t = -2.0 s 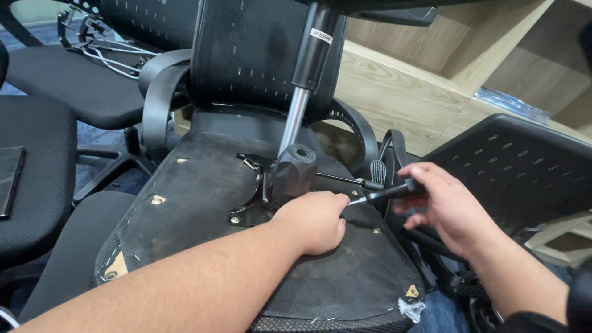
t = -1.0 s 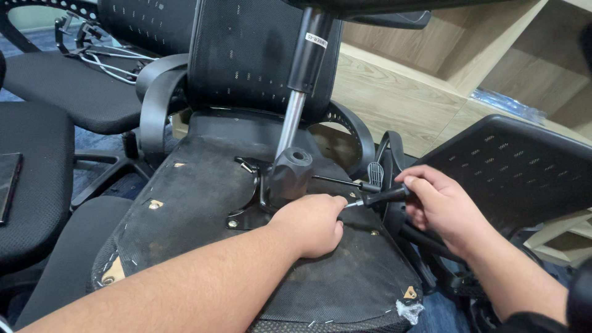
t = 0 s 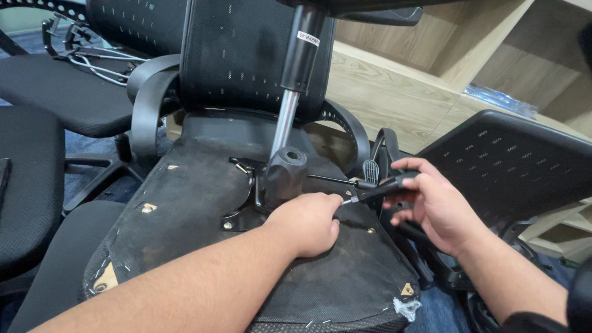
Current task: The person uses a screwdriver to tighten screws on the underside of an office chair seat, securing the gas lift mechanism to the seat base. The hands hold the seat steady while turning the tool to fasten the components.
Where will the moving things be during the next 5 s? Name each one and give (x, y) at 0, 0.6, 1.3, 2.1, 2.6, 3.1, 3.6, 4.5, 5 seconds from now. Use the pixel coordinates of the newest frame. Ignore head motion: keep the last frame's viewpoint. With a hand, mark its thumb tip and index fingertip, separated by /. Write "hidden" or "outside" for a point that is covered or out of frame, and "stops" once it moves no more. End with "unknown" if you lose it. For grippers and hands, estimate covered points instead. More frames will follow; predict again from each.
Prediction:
right hand: (414, 186)/(401, 175) (399, 175)/(388, 174) (400, 177)/(389, 184) (398, 175)/(388, 175) (408, 185)/(401, 172) (407, 165)/(392, 179) (406, 169)/(391, 179) (405, 165)/(390, 176) (400, 178)/(390, 179)

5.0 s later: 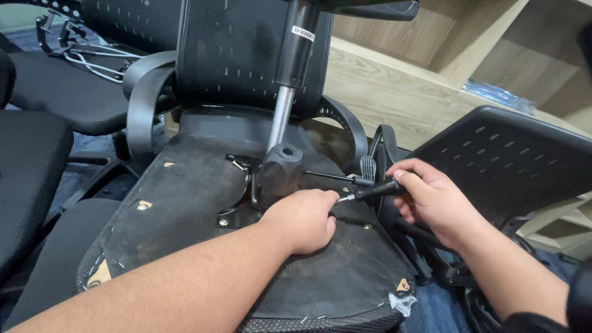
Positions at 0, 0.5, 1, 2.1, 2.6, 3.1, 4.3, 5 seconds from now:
right hand: (397, 174)/(387, 175) (405, 184)/(401, 171) (399, 184)/(396, 177) (398, 173)/(392, 174) (407, 185)/(400, 167) (407, 170)/(397, 171) (403, 176)/(394, 170) (403, 184)/(398, 167)

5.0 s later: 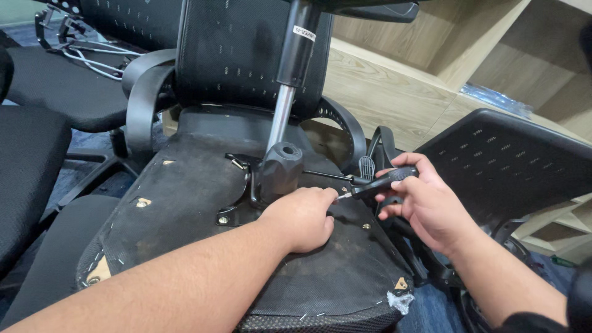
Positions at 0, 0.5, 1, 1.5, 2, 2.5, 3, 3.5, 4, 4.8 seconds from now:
black-handled screwdriver: (369, 188) (367, 189) (369, 192) (369, 189) (376, 186) (392, 172) (375, 169) (365, 177) (352, 184) (350, 184)
left hand: (330, 220)/(330, 202) (329, 222)/(329, 204) (329, 221)/(329, 207) (329, 220)/(329, 205) (329, 221)/(330, 207) (333, 214)/(335, 174) (322, 161)/(328, 147) (306, 190)/(287, 155) (302, 184)/(287, 156) (305, 186)/(292, 164)
right hand: (401, 184)/(396, 167) (404, 168)/(390, 174) (394, 171)/(385, 179) (397, 174)/(391, 168) (409, 170)/(401, 167) (443, 159)/(437, 157) (407, 166)/(407, 155) (397, 172)/(395, 161) (380, 182)/(377, 170) (378, 179)/(374, 169)

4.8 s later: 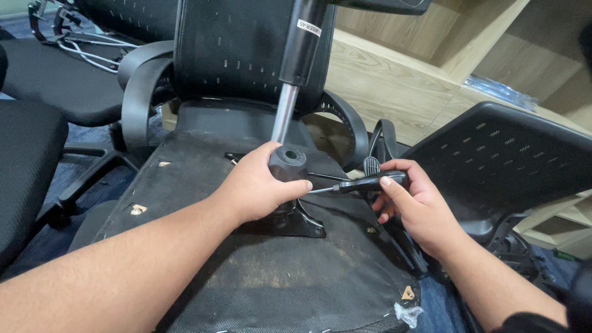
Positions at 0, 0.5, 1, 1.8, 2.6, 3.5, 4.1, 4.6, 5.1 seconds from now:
black-handled screwdriver: (354, 185) (354, 197) (371, 200) (369, 188) (368, 186) (371, 187) stops
left hand: (308, 188)/(293, 164) (311, 166)/(279, 134) (341, 249)/(355, 182) (331, 245)/(335, 190) (331, 246)/(336, 189) (329, 242)/(339, 189) (330, 243)/(339, 193) stops
right hand: (384, 181)/(380, 169) (372, 197)/(372, 192) (390, 192)/(387, 188) (397, 175)/(400, 164) (401, 180)/(402, 160) (391, 169)/(393, 160) (407, 190)/(406, 166) (410, 176)/(401, 167) (411, 163)/(397, 166)

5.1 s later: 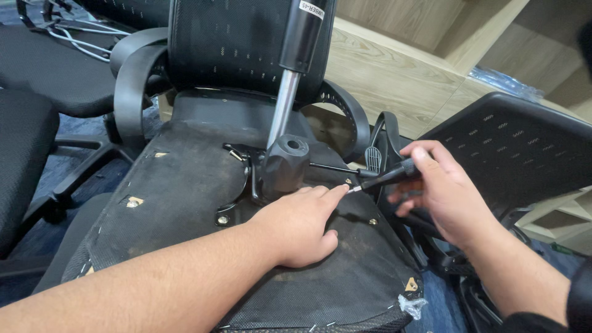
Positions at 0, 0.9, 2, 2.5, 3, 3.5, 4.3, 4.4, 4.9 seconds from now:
right hand: (418, 155)/(404, 157) (417, 153)/(406, 157) (409, 160)/(403, 152) (419, 171)/(416, 152) (423, 172)/(418, 153) (421, 168)/(415, 158) (418, 179)/(418, 156) (422, 160)/(411, 156) (412, 166)/(405, 165)

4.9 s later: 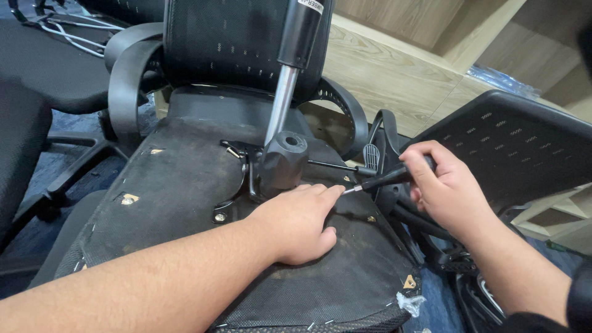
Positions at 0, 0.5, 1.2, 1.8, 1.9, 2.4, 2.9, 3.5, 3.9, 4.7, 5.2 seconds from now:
right hand: (411, 164)/(403, 163) (408, 161)/(401, 152) (412, 150)/(396, 155) (410, 159)/(405, 148) (415, 174)/(413, 155) (412, 155)/(405, 156) (407, 154)/(395, 156) (419, 170)/(417, 149) (410, 163)/(406, 145) (415, 160)/(408, 149) (418, 174)/(413, 154)

